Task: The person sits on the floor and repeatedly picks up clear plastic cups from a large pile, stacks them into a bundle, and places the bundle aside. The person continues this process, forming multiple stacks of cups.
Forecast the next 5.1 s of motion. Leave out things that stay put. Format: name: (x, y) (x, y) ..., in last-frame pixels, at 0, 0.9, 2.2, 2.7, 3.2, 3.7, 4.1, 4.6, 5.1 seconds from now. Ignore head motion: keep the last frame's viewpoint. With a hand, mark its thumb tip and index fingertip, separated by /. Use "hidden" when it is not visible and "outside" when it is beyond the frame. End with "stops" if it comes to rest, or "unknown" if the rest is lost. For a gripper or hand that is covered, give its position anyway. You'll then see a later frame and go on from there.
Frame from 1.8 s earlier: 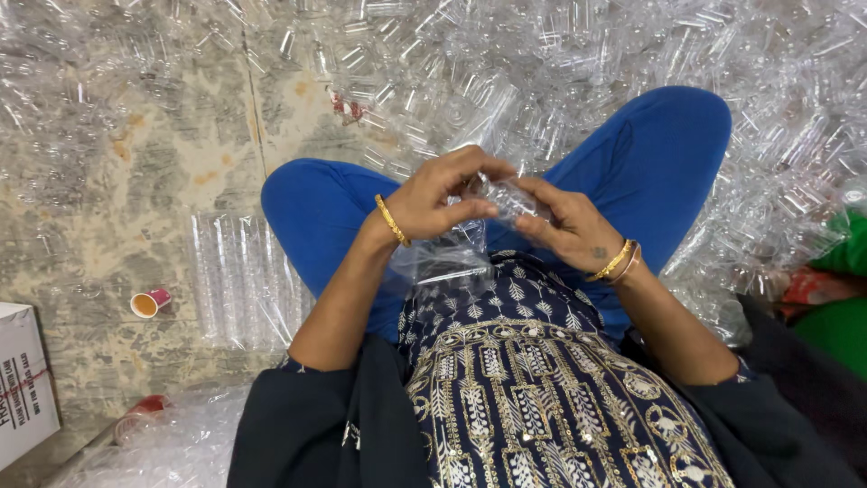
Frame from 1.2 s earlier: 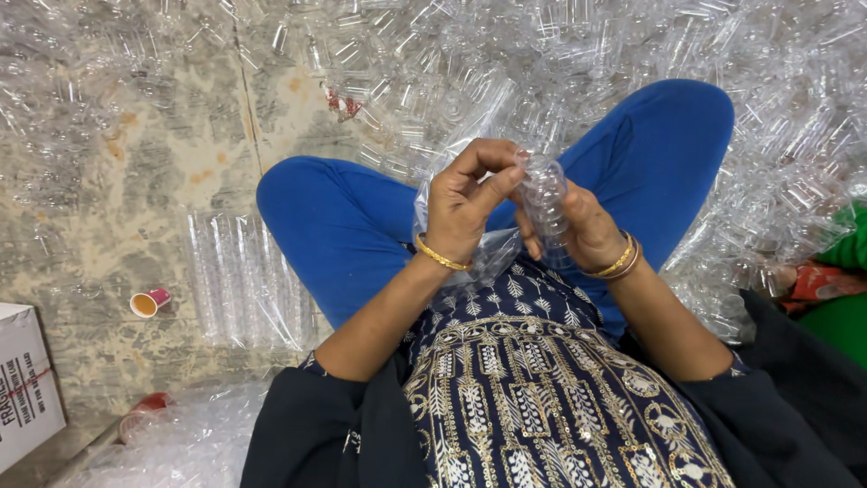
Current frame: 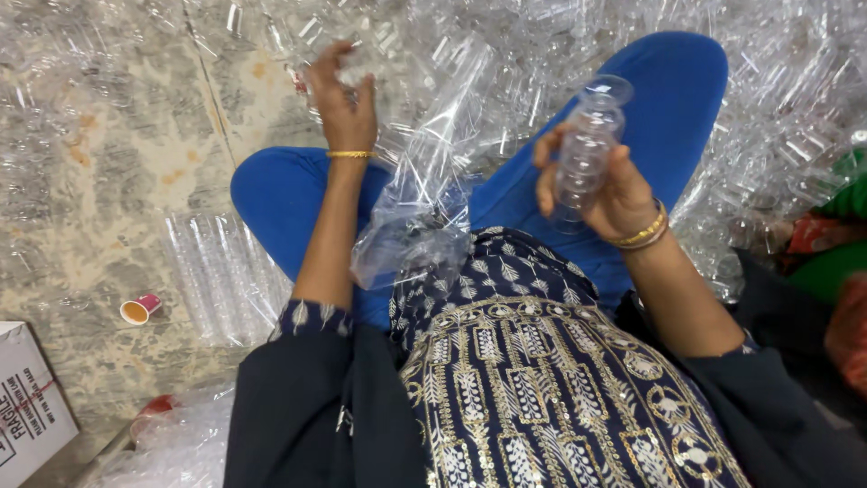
stack of clear plastic cups: (587, 152) (618, 124) (593, 133) (573, 132) (548, 145) (448, 159) (485, 219) (544, 201) (520, 206)
right hand: (625, 147)/(556, 134) (672, 99)/(590, 99) (641, 98)/(574, 95) (616, 95)/(549, 98) (592, 116)/(521, 131) (511, 208)/(499, 167) (540, 233)/(569, 177) (560, 207)/(564, 181) (504, 224)/(489, 239)

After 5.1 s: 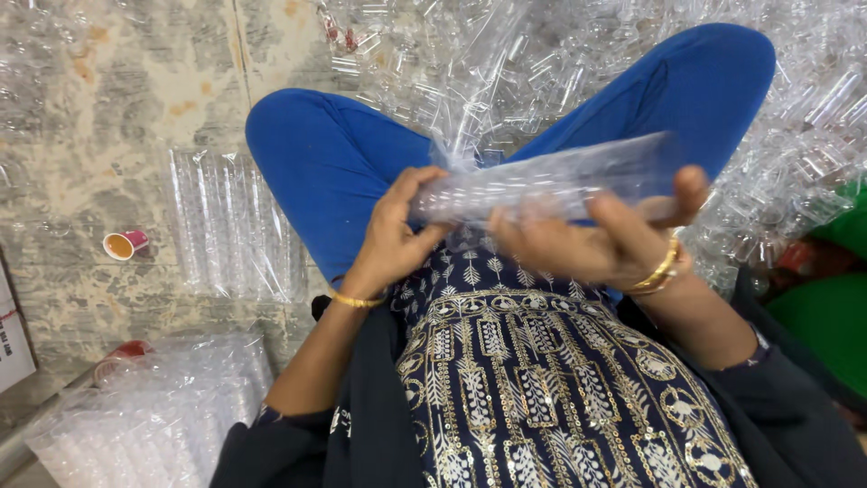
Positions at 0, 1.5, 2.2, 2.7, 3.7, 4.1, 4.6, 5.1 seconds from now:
clear plastic bag: (467, 129) (441, 166) (452, 161) stops
stack of clear plastic cups: (542, 183) (449, 159) hidden hidden hidden hidden hidden hidden
stack of clear plastic cups: hidden hidden hidden (642, 3) (604, 110) (564, 110) (627, 100) (612, 122)
left hand: (447, 231)/(430, 173) (400, 227)/(398, 199) (375, 109)/(369, 61) (432, 67)/(422, 35) (446, 46)/(451, 7) (485, 35)/(460, 1) (538, 146)/(555, 91) (538, 113)/(570, 71)
right hand: (525, 197)/(511, 208) (376, 303)/(314, 266) (551, 64)/(560, 27) (612, 20)/outside (593, 113)/(589, 100) (559, 112)/(552, 99) (622, 97)/(615, 86) (591, 135)/(601, 109)

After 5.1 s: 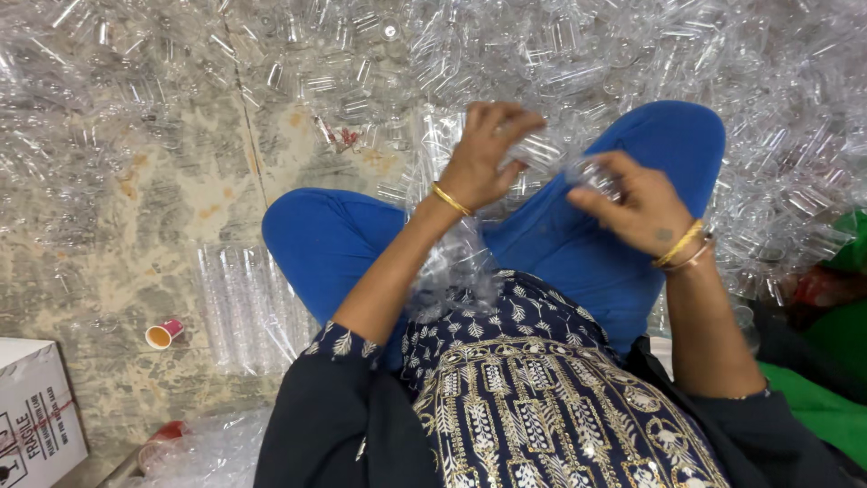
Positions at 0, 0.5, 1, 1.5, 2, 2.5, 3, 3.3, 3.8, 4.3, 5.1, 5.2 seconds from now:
clear plastic bag: (451, 244) (451, 244) (451, 244) (451, 244) (451, 244) (451, 244) (451, 244) (451, 244) (451, 244) (444, 220) (396, 225) (398, 227)
stack of clear plastic cups: (596, 179) (619, 169) (625, 154) (678, 164) (652, 153) (677, 163) (619, 169) (570, 191) (540, 176) (386, 219) (397, 215) (397, 217)
left hand: (527, 173)/(549, 137) (472, 26)/outside (519, 64)/outside outside (590, 97)/(595, 13) (541, 8)/(532, 7) (541, 84)/(549, 36) (486, 95)/(522, 48) (447, 218)/(436, 167) (372, 272)/(344, 236) (385, 286)/(371, 270) (391, 278)/(358, 266)
right hand: (577, 193)/(585, 166) (653, 194)/(599, 148) (674, 137)/(612, 120) (738, 140)/(679, 121) (709, 132)/(651, 126) (730, 141)/(672, 129) (676, 146)/(602, 136) (586, 186)/(553, 169) (540, 190)/(549, 163) (466, 255)/(433, 251) (411, 328)/(343, 310) (412, 335)/(345, 315)

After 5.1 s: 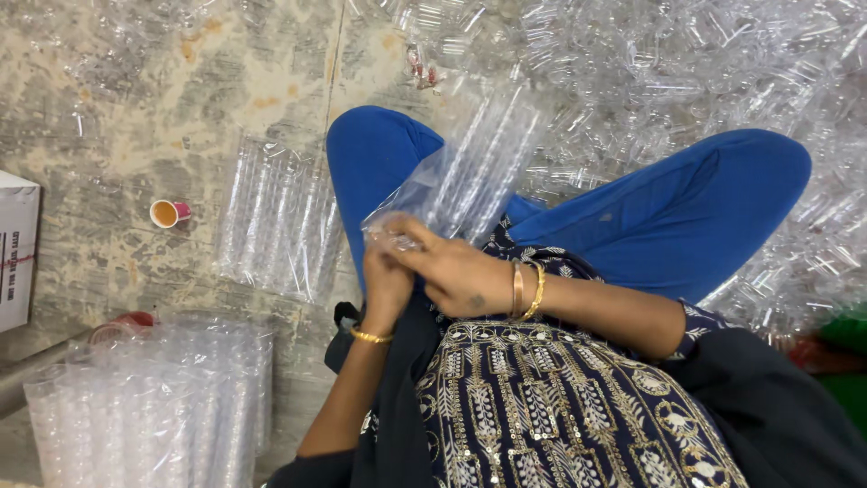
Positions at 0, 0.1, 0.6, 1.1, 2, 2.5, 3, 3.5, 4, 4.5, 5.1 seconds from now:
clear plastic bag: (458, 174) (461, 174) (478, 188) (507, 191) stops
stack of clear plastic cups: hidden hidden hidden hidden (697, 87) (675, 111) (618, 147) (596, 162) (579, 167) (587, 153) (613, 143)
left hand: (406, 241)/(397, 222) (416, 234)/(388, 213) (392, 242)/(399, 210) (410, 42)/(385, 4) (568, 79)/(564, 40) (581, 104)/(589, 54) (582, 138)/(594, 107) (565, 156)/(568, 141) (564, 164)/(558, 150) (546, 132)/(553, 114) (579, 200)/(606, 186)
right hand: (434, 282)/(376, 241) (433, 289)/(376, 246) (460, 274)/(427, 240) (579, 122)/(584, 80) (691, 99)/(698, 72) (646, 130)/(684, 89) (608, 146)/(641, 112) (606, 155)/(591, 137) (595, 165)/(582, 141) (581, 164)/(602, 129) (652, 147)/(633, 112)

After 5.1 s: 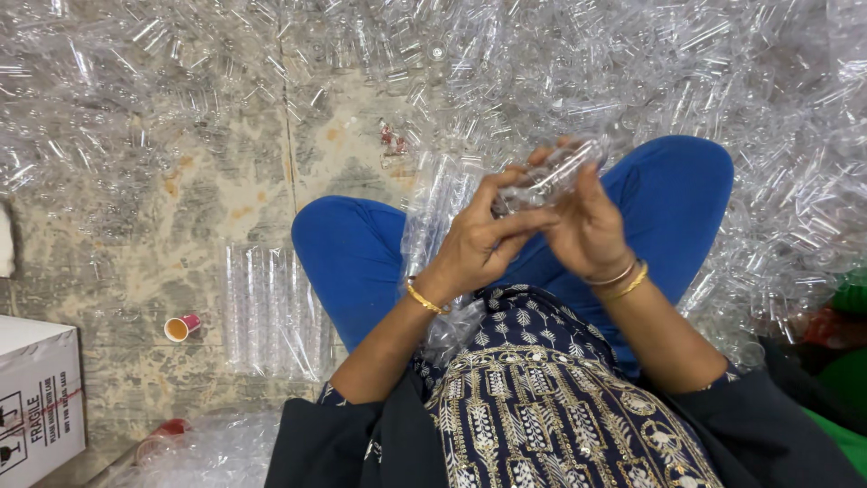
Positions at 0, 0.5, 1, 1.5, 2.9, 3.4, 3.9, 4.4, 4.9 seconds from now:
stack of clear plastic cups: (549, 176) (512, 223) (578, 207) (546, 179) (598, 201) (724, 203) (689, 202) (701, 199) (658, 204)
left hand: (533, 235)/(552, 219) (498, 212)/(490, 163) (449, 126)/(464, 78) (514, 157)/(516, 122) (556, 194)/(551, 129) (583, 122)/(596, 99) (597, 119)/(590, 70) (561, 172)/(590, 144) (616, 149)/(621, 91)
right hand: (586, 172)/(562, 142) (517, 256)/(520, 196) (600, 180)/(566, 171) (548, 198)/(551, 160) (647, 177)/(583, 177) (785, 197)/(716, 184) (742, 190)/(684, 172) (757, 188)/(695, 177) (713, 181)/(653, 170)

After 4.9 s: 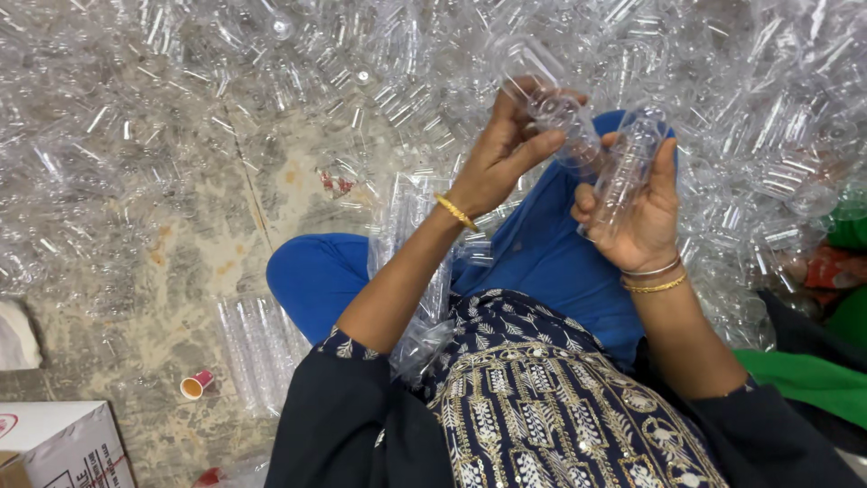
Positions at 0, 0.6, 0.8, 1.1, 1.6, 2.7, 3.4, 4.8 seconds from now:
clear plastic bag: (410, 271) (410, 271) (410, 271) (410, 271) (410, 271) (410, 271) (429, 248) (409, 250)
stack of clear plastic cups: (623, 176) (628, 164) (656, 161) (652, 172) (640, 167) (439, 197) (394, 304) (387, 259)
left hand: (561, 135)/(553, 75) (502, 97)/(506, 60) (502, 96)/(495, 68) (481, 112)/(485, 76) (476, 81)/(465, 21) (377, 199)/(347, 132) (366, 340)/(346, 301) (388, 331)/(370, 299)
right hand: (676, 141)/(610, 143) (678, 139)/(612, 143) (710, 136)/(640, 139) (713, 138)/(644, 140) (693, 138)/(627, 137) (511, 233)/(509, 194) (455, 279)/(444, 274) (361, 412)/(331, 393)

